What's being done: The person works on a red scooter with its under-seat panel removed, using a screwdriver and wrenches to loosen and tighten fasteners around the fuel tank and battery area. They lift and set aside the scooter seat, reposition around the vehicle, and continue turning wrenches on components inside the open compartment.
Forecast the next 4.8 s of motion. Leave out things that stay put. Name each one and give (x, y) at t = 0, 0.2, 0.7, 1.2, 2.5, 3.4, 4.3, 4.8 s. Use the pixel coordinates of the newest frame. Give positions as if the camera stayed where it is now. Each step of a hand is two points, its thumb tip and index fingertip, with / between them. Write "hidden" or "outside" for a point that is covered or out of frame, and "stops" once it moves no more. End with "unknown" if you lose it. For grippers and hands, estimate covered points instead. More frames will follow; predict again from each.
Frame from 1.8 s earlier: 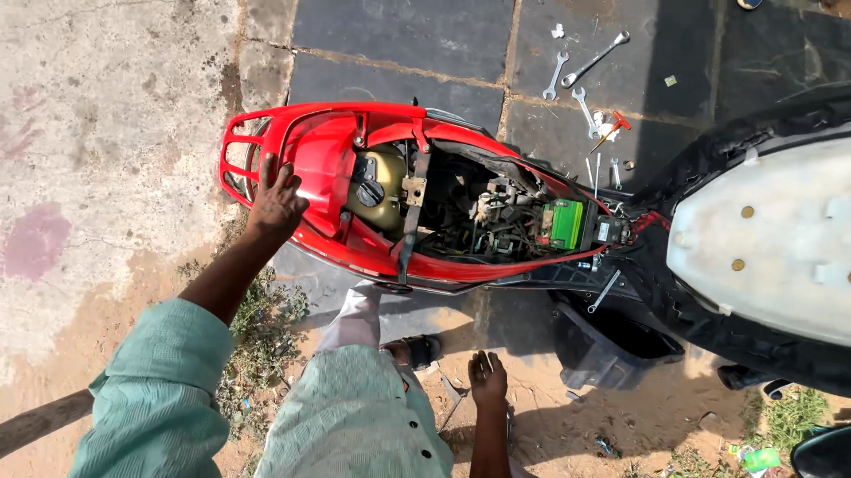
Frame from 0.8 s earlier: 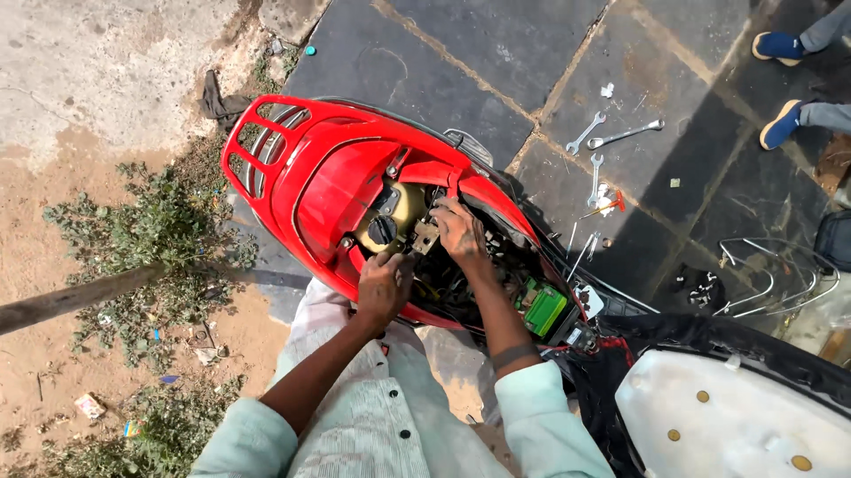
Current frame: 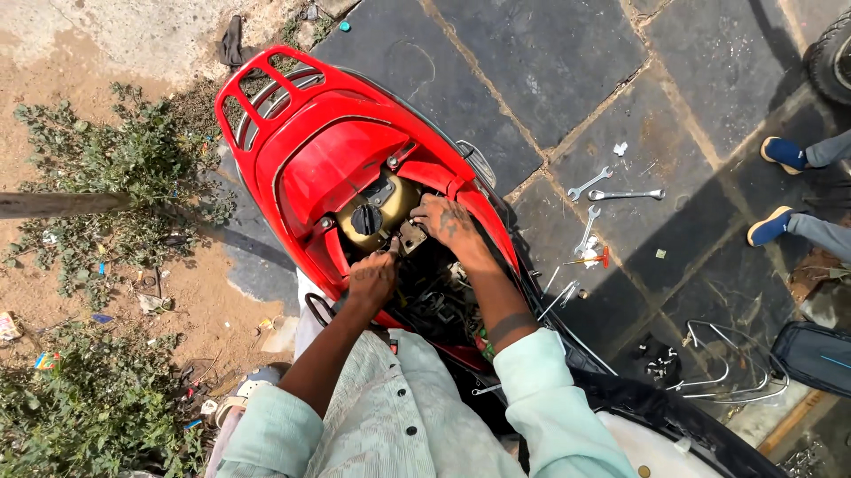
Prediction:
left hand: (392, 262)/(395, 240) (388, 262)/(391, 251) (398, 255)/(394, 242) (388, 242)/(375, 242) (396, 228)/(375, 237) (383, 215)/(371, 209) (399, 221)/(385, 208) (412, 194)/(398, 183)
right hand: (417, 220)/(415, 214) (416, 220)/(414, 212) (421, 223)/(412, 216) (421, 219)/(415, 211) (419, 215)/(416, 189) (415, 218)/(428, 198) (391, 263)/(402, 250) (375, 420)/(378, 416)

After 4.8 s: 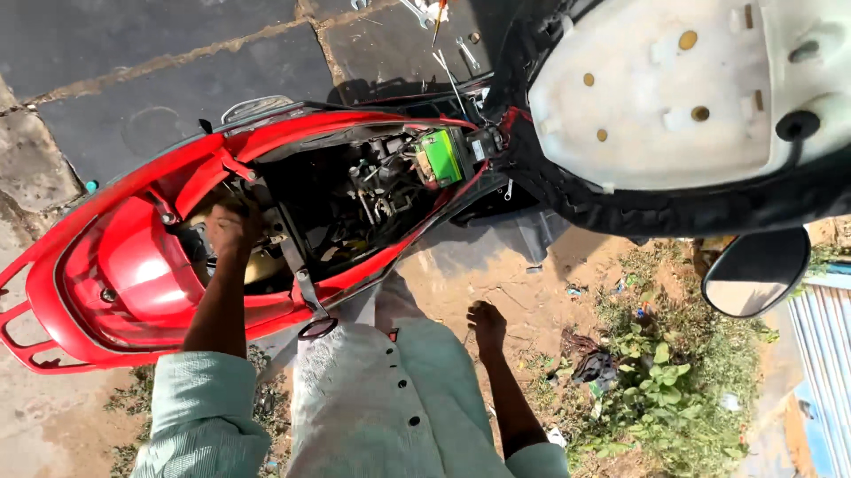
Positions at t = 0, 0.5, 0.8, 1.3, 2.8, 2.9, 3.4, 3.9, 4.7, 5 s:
orange T-handle screwdriver: (439, 16) (439, 16) (439, 16) (439, 16) (439, 16) (439, 16) (439, 16) (439, 16) (439, 16) outside
left hand: (257, 204)/(242, 214) (303, 303)/(294, 279) (288, 311)/(285, 279) (522, 309)/(510, 277) outside outside (833, 44)/(817, 65) (801, 45)/(787, 61) outside outside
right hand: (474, 312)/(474, 308) outside (462, 435)/(463, 424) (529, 448)/(526, 443) outside outside outside outside outside outside

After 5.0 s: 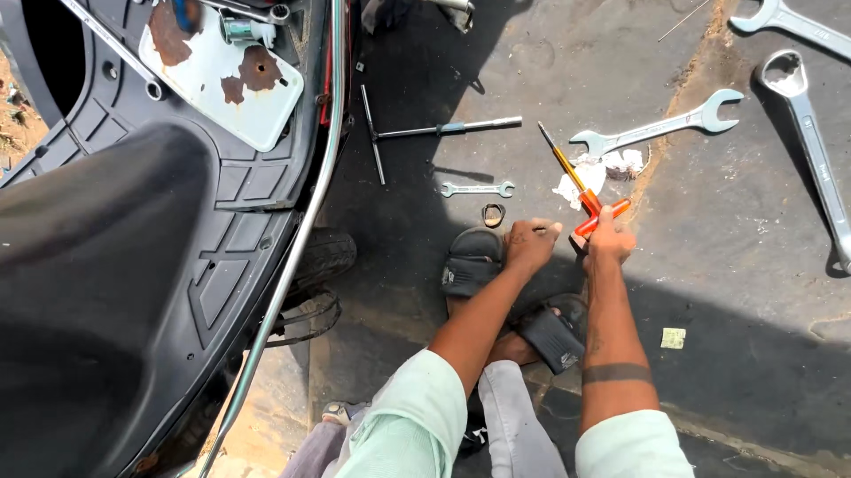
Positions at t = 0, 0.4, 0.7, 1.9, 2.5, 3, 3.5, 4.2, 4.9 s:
orange T-handle screwdriver: (582, 189) (558, 320) outside hidden hidden hidden hidden hidden hidden
left hand: (560, 228)/(550, 227) (553, 299)/(536, 294) (574, 441)/(577, 420) unknown
right hand: (609, 205)/(600, 219) (586, 349)/(567, 346) outside unknown

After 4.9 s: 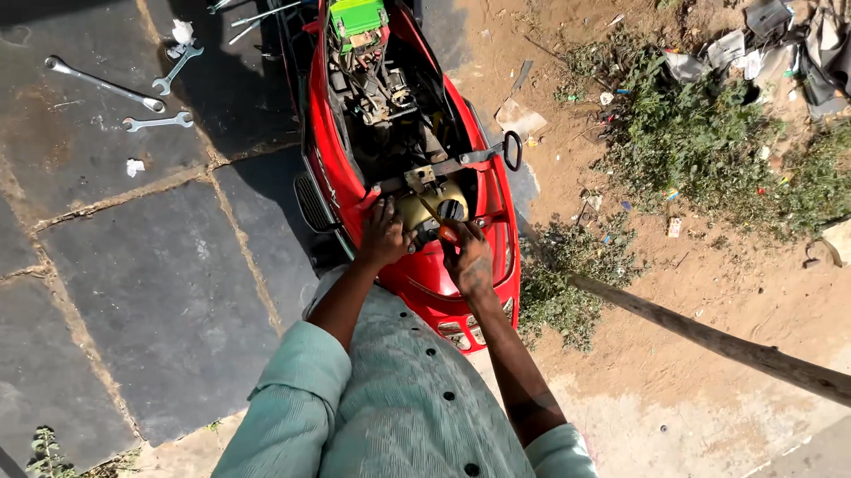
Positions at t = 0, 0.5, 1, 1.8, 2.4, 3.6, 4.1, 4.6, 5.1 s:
orange T-handle screwdriver: (441, 223) (430, 208) (428, 212) (411, 192) (418, 187) (382, 226) (372, 217) (369, 193) (359, 178)
left hand: (414, 233)/(401, 205) (412, 254)/(405, 223) (402, 222)/(397, 200) (419, 207)/(426, 192) (412, 187)/(409, 171) (404, 217)/(403, 204) (396, 204)/(408, 195) (394, 194)/(407, 178) (388, 183)/(407, 177)
right hand: (444, 240)/(446, 222) (438, 221)/(434, 209) (427, 204)/(426, 189) (414, 212)/(413, 200) (429, 175)/(438, 176) (355, 232)/(365, 210) (375, 217)/(373, 207) (369, 199)/(368, 191) (351, 191)/(339, 189)

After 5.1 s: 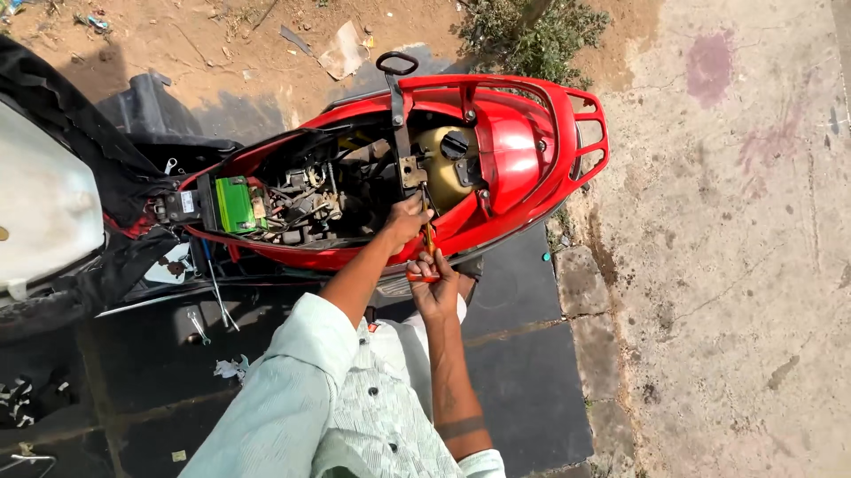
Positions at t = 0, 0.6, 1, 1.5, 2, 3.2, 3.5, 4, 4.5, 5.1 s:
orange T-handle screwdriver: (429, 240) (421, 235) (409, 228) (401, 228) (425, 223) (379, 330) (384, 324) (383, 300) (426, 244) (420, 163)
left hand: (432, 214)/(426, 193) (426, 219)/(420, 191) (407, 229)/(411, 208) (403, 231)/(403, 211) (427, 232)/(425, 209) (366, 311)/(381, 300) (372, 307)/(388, 298) (378, 279)/(392, 277) (430, 223)/(426, 231) (426, 168)/(420, 158)
right hand: (441, 250)/(438, 261) (432, 251)/(425, 256) (409, 245)/(400, 252) (381, 244)/(388, 230) (422, 246)/(419, 236) (439, 181)/(446, 179) (439, 181)/(449, 179) (443, 167)/(448, 170) (440, 178)/(451, 170) (432, 166)/(436, 158)

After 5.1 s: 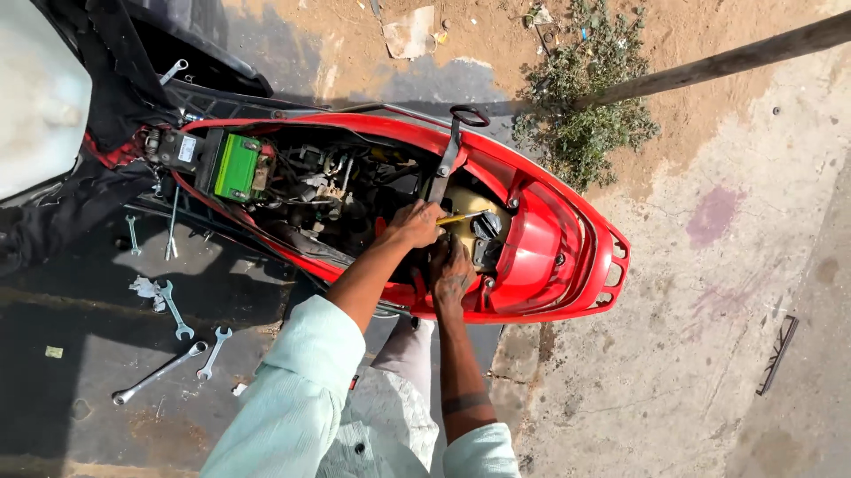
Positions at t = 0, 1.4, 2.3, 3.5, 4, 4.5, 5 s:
left hand: (439, 231)/(438, 215) (438, 236)/(447, 216) (432, 235)/(446, 216) (428, 230)/(442, 214) (427, 231)/(438, 212) (431, 219)/(438, 211) (429, 214)/(434, 207)

